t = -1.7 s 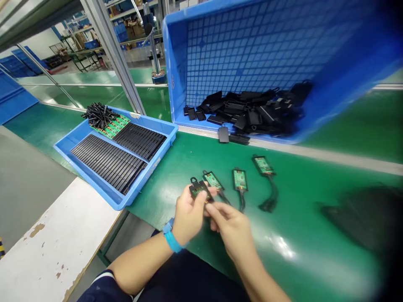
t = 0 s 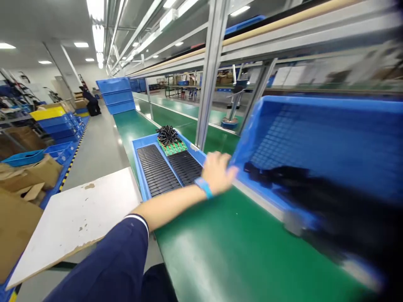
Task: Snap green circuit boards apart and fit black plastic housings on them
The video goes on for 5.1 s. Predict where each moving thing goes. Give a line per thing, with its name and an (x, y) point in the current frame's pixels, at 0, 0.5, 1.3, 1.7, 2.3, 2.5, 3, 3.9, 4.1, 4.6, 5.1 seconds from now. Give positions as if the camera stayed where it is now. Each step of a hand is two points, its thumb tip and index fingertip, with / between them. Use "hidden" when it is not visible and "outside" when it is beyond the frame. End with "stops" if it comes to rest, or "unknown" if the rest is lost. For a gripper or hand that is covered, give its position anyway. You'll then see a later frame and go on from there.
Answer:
green circuit board with black cable: hidden hidden (217, 257) (246, 269) (238, 262) (237, 263) (235, 260) (237, 296) (237, 293) (235, 297) (234, 301)
green circuit board with black cable: hidden hidden (239, 272) (269, 293) (261, 284) (260, 283) (256, 280) (257, 299) outside outside outside
green circuit board with black cable: hidden hidden (268, 291) outside outside outside (279, 301) hidden hidden hidden hidden
left hand: (239, 173)/(232, 161) (176, 142)/(173, 139) (259, 228)/(282, 258) (247, 265)/(263, 273) (244, 258)/(261, 277) (241, 255)/(259, 275) (255, 292)/(258, 278) outside outside outside outside

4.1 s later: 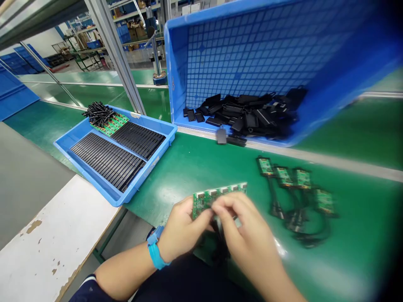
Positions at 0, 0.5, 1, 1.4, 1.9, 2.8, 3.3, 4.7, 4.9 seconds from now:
green circuit board with black cable: (199, 205) (199, 208) (200, 211) (198, 208) (199, 213) (194, 212) (193, 211) (185, 201) (184, 192)
green circuit board with black cable: (211, 200) (210, 203) (210, 206) (211, 204) (213, 207) (208, 206) (206, 206) (198, 198) (197, 193)
green circuit board with black cable: hidden hidden hidden (225, 201) (227, 201) (224, 201) (222, 202) (214, 195) (214, 193)
green circuit board with black cable: hidden hidden hidden hidden hidden (232, 197) (232, 198) (224, 192) (225, 193)
left hand: (212, 210)/(217, 204) (212, 213)/(215, 208) (211, 214)/(215, 212) (209, 211)/(210, 217) (210, 216)/(211, 227) (206, 215)/(207, 222) (205, 213)/(204, 222) (200, 206)/(200, 210) (198, 198)/(198, 197)
right hand: (219, 202)/(215, 212) (221, 198)/(216, 194) (224, 201)/(223, 207) (235, 199)/(234, 207) (236, 201)/(232, 196) (241, 194)/(237, 191) (243, 198)/(241, 204) (260, 203)/(258, 211) (278, 242)/(280, 251)

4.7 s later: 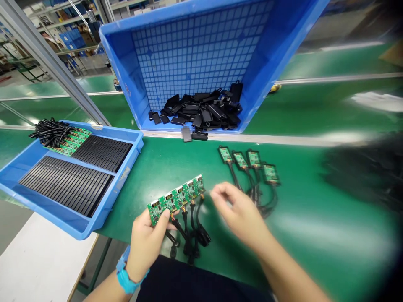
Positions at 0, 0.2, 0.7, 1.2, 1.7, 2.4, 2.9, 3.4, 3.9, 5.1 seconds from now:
green circuit board with black cable: (154, 211) (153, 201) (151, 197) (149, 178) (139, 178) stops
green circuit board with black cable: (167, 203) (165, 198) (163, 194) (158, 175) (146, 176) (145, 178) (200, 166) (221, 182) (197, 185) (196, 191)
green circuit board with black cable: (178, 197) (178, 195) (175, 192) (167, 174) (161, 173) (159, 181) stops
green circuit board with black cable: (189, 191) (190, 192) (186, 189) (176, 170) (168, 169) (165, 171) stops
green circuit board with black cable: (198, 185) (202, 189) (197, 185) (198, 177) (199, 170) stops
black plastic housing: (186, 133) (186, 133) (186, 133) (186, 133) (186, 133) (186, 133) (186, 133) (188, 150) (190, 177) (195, 189)
left hand: (168, 212)/(171, 215) (166, 204)/(168, 202) (166, 197)/(168, 193) (164, 177)/(164, 174) (149, 173)/(149, 174) (139, 183)/(142, 183) (173, 152)/(167, 149) unknown
right hand: (218, 194)/(218, 202) (240, 223)/(243, 230) (201, 186)/(199, 186) (180, 168)/(180, 166) (165, 170)/(170, 174) (143, 181)/(147, 190) (191, 172)/(191, 173) (229, 205)/(220, 198) (209, 210)/(208, 209) (206, 213)/(205, 215)

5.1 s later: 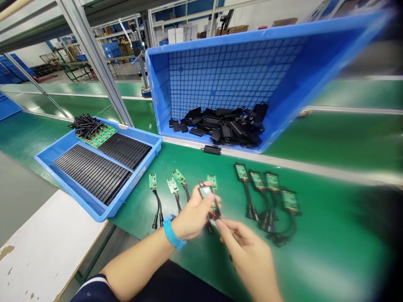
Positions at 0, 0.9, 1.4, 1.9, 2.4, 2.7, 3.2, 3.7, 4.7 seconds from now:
green circuit board with black cable: (209, 200) (208, 203) (205, 207) (207, 205) (260, 184) (263, 175) stops
green circuit board with black cable: (212, 181) (212, 181) (212, 181) (212, 181) (212, 181) (212, 181) (217, 184) (241, 194) (217, 204)
black plastic housing: (208, 199) (206, 202) (205, 206) (207, 205) (260, 184) (263, 176) stops
bunch of black plastic housings: hidden hidden hidden hidden hidden (223, 127) (217, 152) (202, 159) (194, 159)
left hand: (215, 195)/(212, 185) (210, 205)/(208, 185) (208, 199)/(207, 192) (209, 199)/(206, 192) (204, 150)/(196, 139) (247, 128)/(239, 114) (224, 153)/(223, 142) (211, 163)/(205, 163) (215, 198)/(215, 188)
right hand: (217, 223)/(216, 225) (220, 230)/(217, 231) (215, 228)/(213, 229) (216, 218)/(213, 222) (274, 196)/(269, 203) (275, 185)/(276, 188) (220, 198)/(221, 203) (240, 211)/(242, 218) (230, 222)/(227, 233)

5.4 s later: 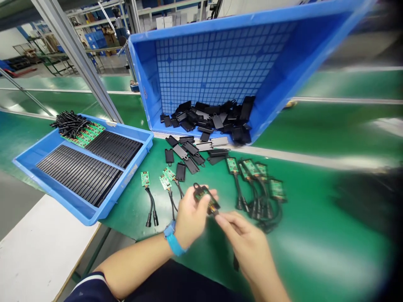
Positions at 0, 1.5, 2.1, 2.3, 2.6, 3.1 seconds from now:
green circuit board with black cable: (169, 174) (179, 172) (182, 196) stops
green circuit board with black cable: (207, 200) (239, 174) stops
black plastic housing: (206, 199) (239, 174) stops
black plastic housing: (181, 171) (151, 190) (178, 197) (178, 197) (179, 197) (182, 197)
left hand: (209, 194)/(207, 188) (151, 184)/(153, 181) (181, 195)/(181, 189) (183, 194)/(182, 189) (182, 193)/(183, 191) (186, 197)/(184, 184)
right hand: (216, 215)/(214, 219) (187, 188)/(189, 189) (194, 211)/(195, 213) (192, 213)/(193, 214) (191, 212)/(192, 218) (194, 212)/(194, 221)

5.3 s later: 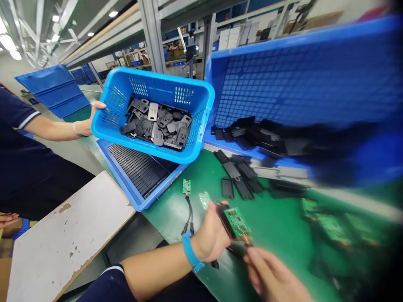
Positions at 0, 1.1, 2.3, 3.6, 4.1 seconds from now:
black plastic housing: (227, 220) (234, 224) (241, 217) (242, 219) (240, 229)
left hand: (210, 198)/(233, 206) (243, 223)/(237, 214) (247, 215)/(241, 203) (247, 216)/(246, 208) (243, 226)/(244, 218)
right hand: (248, 250)/(246, 252) (247, 247)/(245, 265) (255, 238)/(257, 256) (256, 241)/(252, 248) (251, 247)/(247, 253)

